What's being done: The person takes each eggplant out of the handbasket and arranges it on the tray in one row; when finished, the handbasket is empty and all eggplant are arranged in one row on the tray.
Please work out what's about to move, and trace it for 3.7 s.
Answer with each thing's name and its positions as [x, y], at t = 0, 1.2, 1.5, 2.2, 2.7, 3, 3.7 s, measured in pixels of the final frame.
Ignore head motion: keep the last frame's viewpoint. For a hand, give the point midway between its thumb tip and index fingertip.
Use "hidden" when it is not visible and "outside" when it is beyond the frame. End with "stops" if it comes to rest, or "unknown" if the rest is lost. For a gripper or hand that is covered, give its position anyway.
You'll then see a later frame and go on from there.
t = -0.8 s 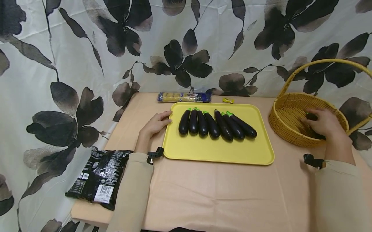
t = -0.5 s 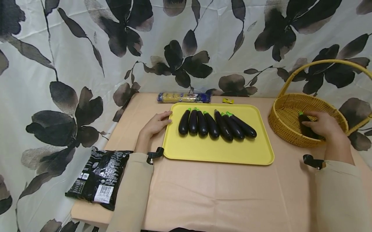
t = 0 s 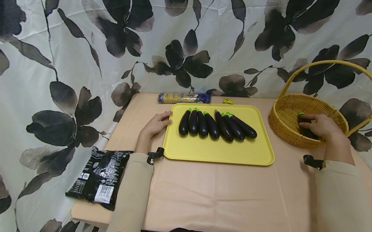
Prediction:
dark purple eggplant with green stem: [307, 128] [302, 108] [296, 105] [271, 106] [259, 113] [255, 120] [253, 124]
right hand: [302, 118] [302, 99] [296, 96] [270, 99] [256, 106] [250, 112] [249, 117]

